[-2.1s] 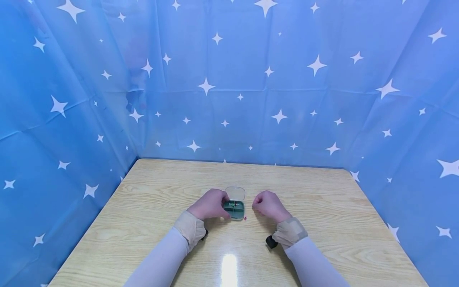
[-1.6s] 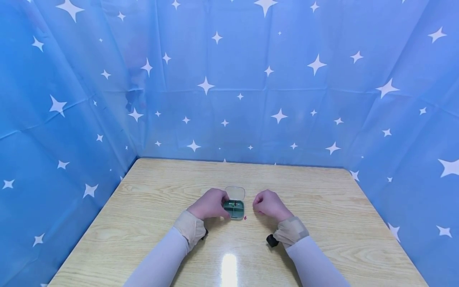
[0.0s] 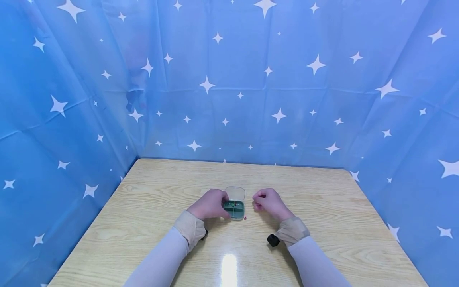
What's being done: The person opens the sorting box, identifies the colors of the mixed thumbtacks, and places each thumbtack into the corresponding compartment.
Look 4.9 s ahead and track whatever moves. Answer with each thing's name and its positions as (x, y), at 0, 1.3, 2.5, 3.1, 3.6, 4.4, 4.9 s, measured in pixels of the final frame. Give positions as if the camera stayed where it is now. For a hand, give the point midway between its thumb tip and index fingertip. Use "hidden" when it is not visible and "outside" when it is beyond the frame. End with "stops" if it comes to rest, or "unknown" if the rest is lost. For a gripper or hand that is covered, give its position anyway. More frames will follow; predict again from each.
yellow thumbtack: (252, 199) (260, 192) (260, 190) (243, 202) (236, 206) hidden hidden
right hand: (260, 200) (266, 193) (266, 190) (250, 202) (243, 206) stops

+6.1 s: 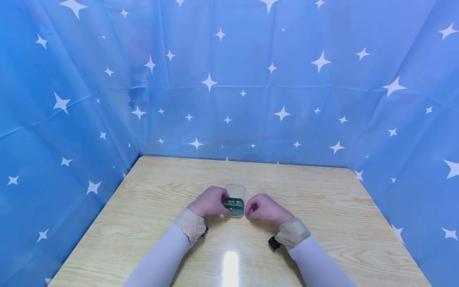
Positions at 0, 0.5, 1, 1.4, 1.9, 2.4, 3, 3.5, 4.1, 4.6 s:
pink thumbtack: hidden hidden (249, 212) (249, 214) (249, 214) (249, 210) (252, 205) (258, 197) (268, 188) (269, 187)
right hand: (253, 216) (253, 215) (256, 214) (255, 215) (257, 214) (256, 209) (259, 202) (265, 196) (275, 190) (278, 190)

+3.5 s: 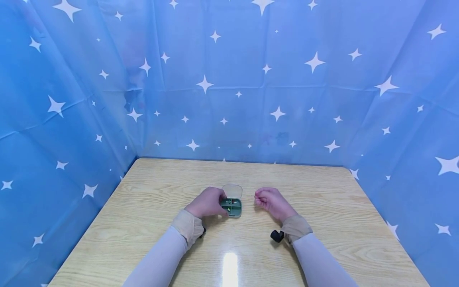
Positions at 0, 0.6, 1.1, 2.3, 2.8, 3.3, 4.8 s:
pink thumbtack: (255, 197) (265, 187) (266, 187) (243, 201) (239, 205) stops
left hand: (234, 209) (233, 209) (233, 209) (232, 209) (233, 209) (233, 209) (235, 192)
right hand: (262, 196) (272, 189) (274, 189) (248, 202) (246, 206) (246, 206) (250, 193)

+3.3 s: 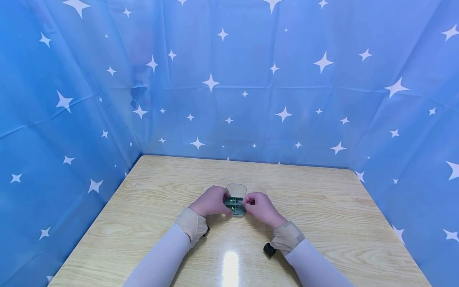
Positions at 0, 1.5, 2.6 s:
left hand: (237, 208) (239, 191) (238, 200)
right hand: (250, 206) (254, 192) (251, 201)

